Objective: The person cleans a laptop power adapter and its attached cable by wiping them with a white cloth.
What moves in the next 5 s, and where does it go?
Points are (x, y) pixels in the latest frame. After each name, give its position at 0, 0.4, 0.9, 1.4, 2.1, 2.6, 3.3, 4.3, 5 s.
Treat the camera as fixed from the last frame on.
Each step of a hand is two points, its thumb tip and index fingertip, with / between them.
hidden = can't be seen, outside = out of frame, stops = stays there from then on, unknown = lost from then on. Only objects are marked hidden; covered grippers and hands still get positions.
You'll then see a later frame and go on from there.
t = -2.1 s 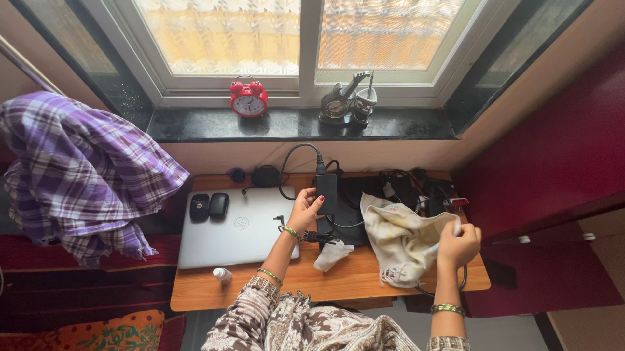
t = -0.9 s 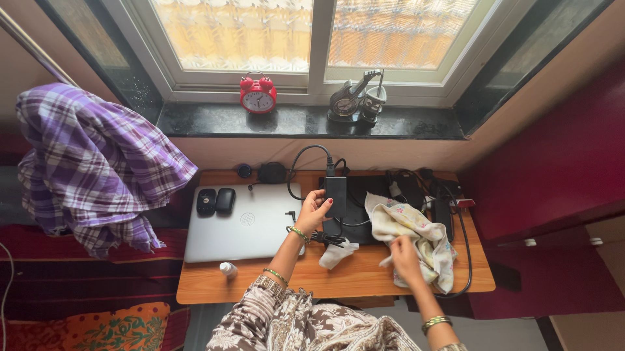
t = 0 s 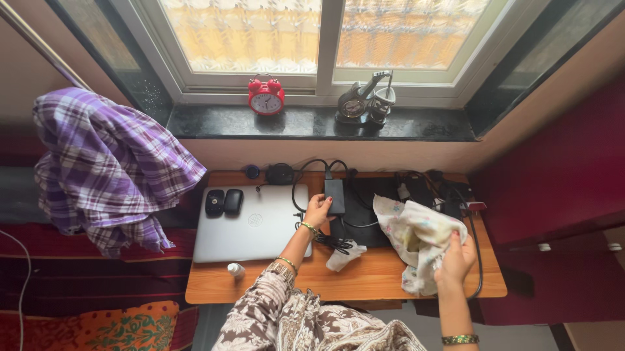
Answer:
white floral cloth: (418, 240) (417, 243) (424, 246) (414, 238) (390, 235) (361, 206) (363, 210) (358, 222) (352, 210)
left hand: (332, 196)/(329, 193) (336, 198)/(333, 196) (362, 208)/(353, 190) (382, 205)/(386, 198) (381, 167)/(379, 170) (327, 112)/(331, 118) (276, 135)/(278, 139) (348, 189)/(358, 194) (364, 218)/(368, 209)
right hand: (452, 230)/(450, 227) (428, 227)/(434, 220) (393, 229)/(392, 204) (414, 211)/(417, 207) (388, 200)/(389, 168) (382, 197)/(382, 195) (463, 201)/(461, 203) (362, 189)/(359, 182) (363, 198)/(360, 194)

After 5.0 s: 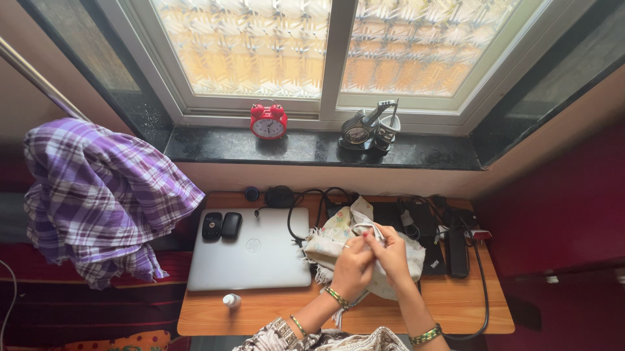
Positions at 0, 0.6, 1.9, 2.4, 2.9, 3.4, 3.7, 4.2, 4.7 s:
white floral cloth: (359, 246) (390, 258) (461, 185) (457, 231) (393, 250) (398, 235) (398, 234) (400, 233) (404, 205)
left hand: (373, 259)/(377, 251) (387, 228)/(398, 209) (414, 149)/(416, 96) (376, 195)/(384, 185) (343, 239)/(340, 231) (375, 204)/(378, 183) (356, 228)/(348, 217) (348, 230)/(343, 218) (373, 171)/(385, 159)
right hand: (371, 234)/(368, 229) (436, 214)/(435, 209) outside (575, 252)/(548, 248) (448, 283)/(436, 284) (443, 230)/(464, 220) (408, 277)/(431, 260) (432, 276)/(433, 272) (458, 230)/(428, 214)

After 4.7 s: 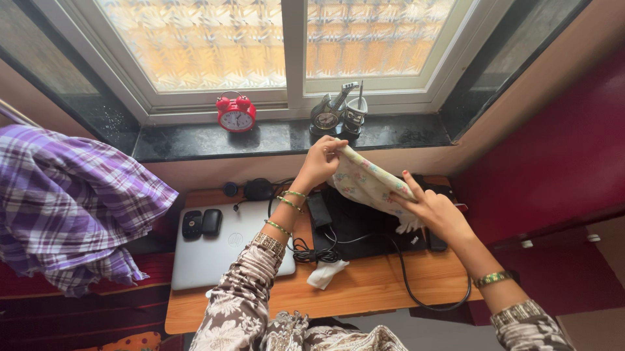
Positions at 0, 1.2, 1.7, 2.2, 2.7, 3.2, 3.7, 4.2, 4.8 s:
black laptop power adapter with cable: (318, 210) (318, 210) (318, 210) (318, 210) (318, 210) (318, 210) (318, 210) (318, 210) (308, 200)
white floral cloth: (371, 185) (394, 210) (374, 221) (344, 240) (341, 217) (336, 247) (341, 237) (346, 243) (340, 211)
left hand: (337, 155)/(347, 143) (367, 237)/(372, 186) (350, 235)/(362, 221) (343, 238)/(349, 230) (334, 221)/(339, 213) (331, 216)/(337, 224) (328, 226)/(339, 223) (333, 230)/(333, 221) (317, 212)/(298, 208)
right hand: (422, 205)/(393, 191) (409, 194)/(380, 173) (390, 198)/(379, 176) (348, 245)/(343, 230) (334, 253)/(332, 224) (351, 226)/(338, 228) (355, 230)/(344, 223) (353, 240)/(346, 231) (343, 200)/(344, 192)

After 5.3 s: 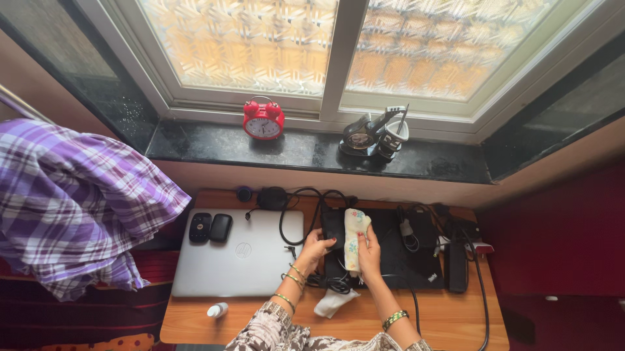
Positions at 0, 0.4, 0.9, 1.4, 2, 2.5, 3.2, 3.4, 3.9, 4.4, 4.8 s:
black laptop power adapter with cable: (334, 227) (327, 235) (343, 250) (340, 268) (346, 267) (341, 263) (338, 263) (345, 266) (341, 268) (341, 286) (347, 282)
white floral cloth: (354, 239) (388, 251) (383, 244) (348, 262) (354, 238) (331, 279) (340, 246) (355, 230) (359, 261) (385, 232) (369, 243)
left hand: (335, 238)/(329, 229) (323, 234)/(329, 218) (320, 220)/(344, 212) (323, 229)/(347, 226) (331, 232)/(349, 231) (321, 228)/(344, 222) (330, 235)/(344, 230) (331, 233)/(349, 233) (327, 233)/(346, 232) (327, 239)/(351, 239) (334, 242)/(356, 251)
right hand: (360, 232)/(364, 219) (400, 245)/(397, 232) (386, 241)/(391, 225) (360, 280)/(351, 263) (365, 256)/(355, 239) (346, 296)/(336, 281) (354, 264)/(349, 247) (363, 245)/(361, 228) (368, 281)/(364, 265) (395, 250)/(381, 238) (381, 261)/(369, 248)

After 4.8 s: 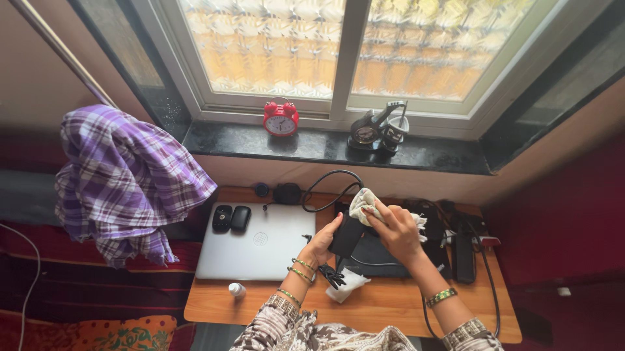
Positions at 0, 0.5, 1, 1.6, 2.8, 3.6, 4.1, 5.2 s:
black laptop power adapter with cable: (348, 234) (349, 231) (343, 213) (348, 219) (351, 226) (349, 229) (337, 218) (335, 223)
white floral cloth: (367, 207) (359, 206) (367, 235) (352, 200) (352, 216) (354, 200) (358, 252) (338, 197)
left hand: (339, 214)/(358, 224) (329, 208)/(361, 218) (329, 201)/(348, 204) (347, 210)/(351, 200) (349, 208)/(356, 206) (337, 200)/(360, 208) (319, 187)/(351, 201) (318, 189)/(342, 196)
right hand: (378, 223)/(367, 210) (371, 226)/(367, 207) (376, 253)/(373, 236) (353, 219)/(350, 200) (359, 237)/(353, 217) (362, 219)/(362, 202) (362, 268)/(366, 254) (348, 215)/(347, 199)

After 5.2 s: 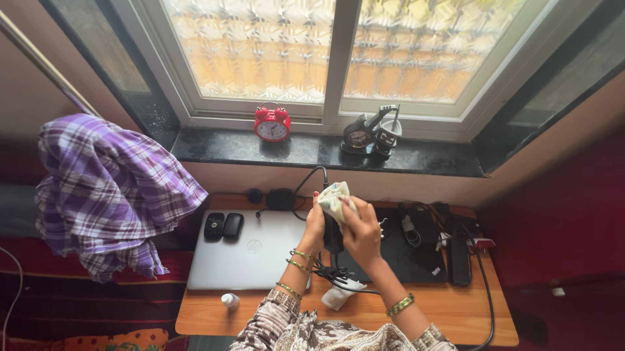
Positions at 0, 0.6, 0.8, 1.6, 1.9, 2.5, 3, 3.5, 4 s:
black laptop power adapter with cable: (332, 228) (328, 226) (335, 233) (320, 237) (310, 233) (334, 236) (327, 232) (320, 219) (324, 215)
white floral cloth: (335, 202) (355, 237) (341, 211) (324, 216) (326, 244) (350, 249) (322, 207) (330, 247) (324, 237)
left hand: (315, 194)/(338, 201) (307, 192)/(330, 208) (317, 193)/(343, 204) (320, 196)/(346, 190) (311, 199)/(313, 220) (333, 199)/(335, 210) (310, 208)/(332, 209) (297, 196)/(328, 192) (306, 197)/(337, 197)
right hand: (345, 220)/(344, 204) (367, 253)/(365, 235) (352, 230)/(350, 211) (334, 226)/(329, 210) (337, 255)/(330, 240) (345, 240)/(352, 226) (337, 223)/(324, 207) (348, 263)/(335, 246) (341, 255)/(329, 236)

